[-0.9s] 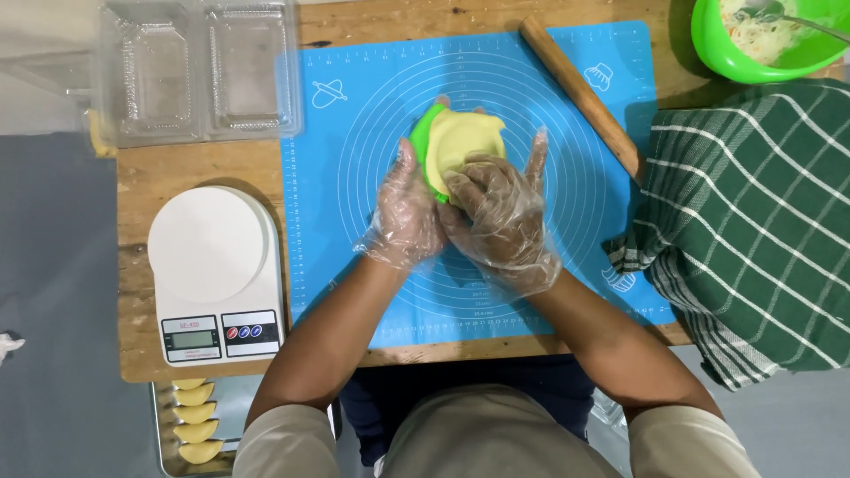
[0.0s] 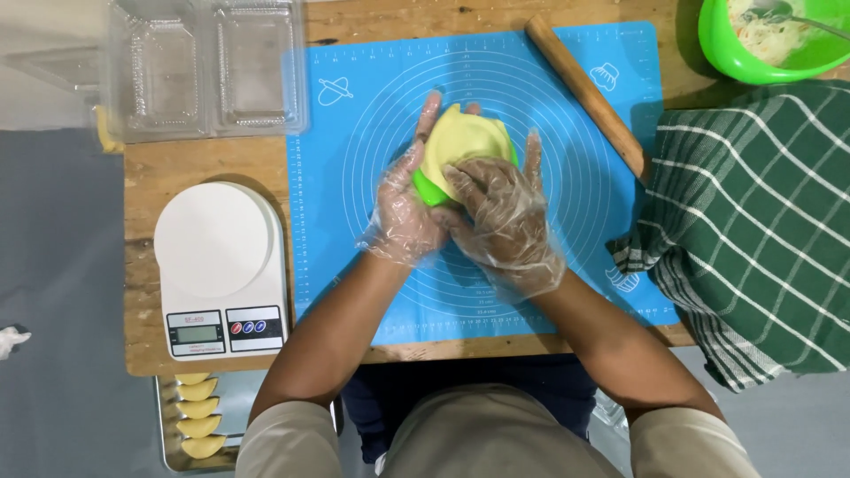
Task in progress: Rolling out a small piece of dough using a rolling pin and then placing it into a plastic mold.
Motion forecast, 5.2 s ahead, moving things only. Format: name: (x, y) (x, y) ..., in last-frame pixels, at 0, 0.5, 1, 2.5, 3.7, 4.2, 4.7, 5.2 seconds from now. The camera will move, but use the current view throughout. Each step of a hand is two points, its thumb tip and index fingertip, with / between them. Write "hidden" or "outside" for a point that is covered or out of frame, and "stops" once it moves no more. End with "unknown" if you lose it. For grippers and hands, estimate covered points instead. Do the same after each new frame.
left hand: (417, 140)/(432, 95) (444, 143)/(458, 101) (396, 132)/(460, 129) (405, 110)/(459, 99) (424, 128)/(457, 109) (419, 126)/(452, 106) (413, 128)/(469, 127) (424, 131)/(469, 135)
right hand: (436, 204)/(447, 167) (429, 206)/(462, 168) (425, 213)/(445, 167) (417, 215)/(438, 169) (429, 208)/(444, 165) stops

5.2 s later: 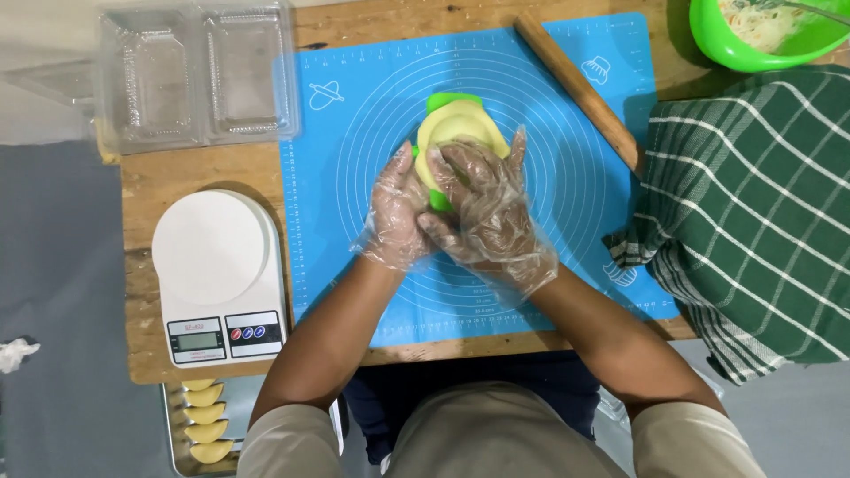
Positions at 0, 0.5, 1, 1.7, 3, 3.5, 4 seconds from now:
left hand: (414, 131)/(458, 133) (428, 139)/(445, 125) (419, 135)/(443, 124) (412, 125)/(453, 122) (413, 130)/(446, 100) (403, 125)/(430, 97) (411, 126)/(439, 108)
right hand: (425, 212)/(431, 153) (434, 208)/(429, 172) (432, 205)/(442, 176) (429, 208)/(429, 158) (430, 207)/(438, 151) (433, 208)/(432, 172) (436, 203)/(445, 155)

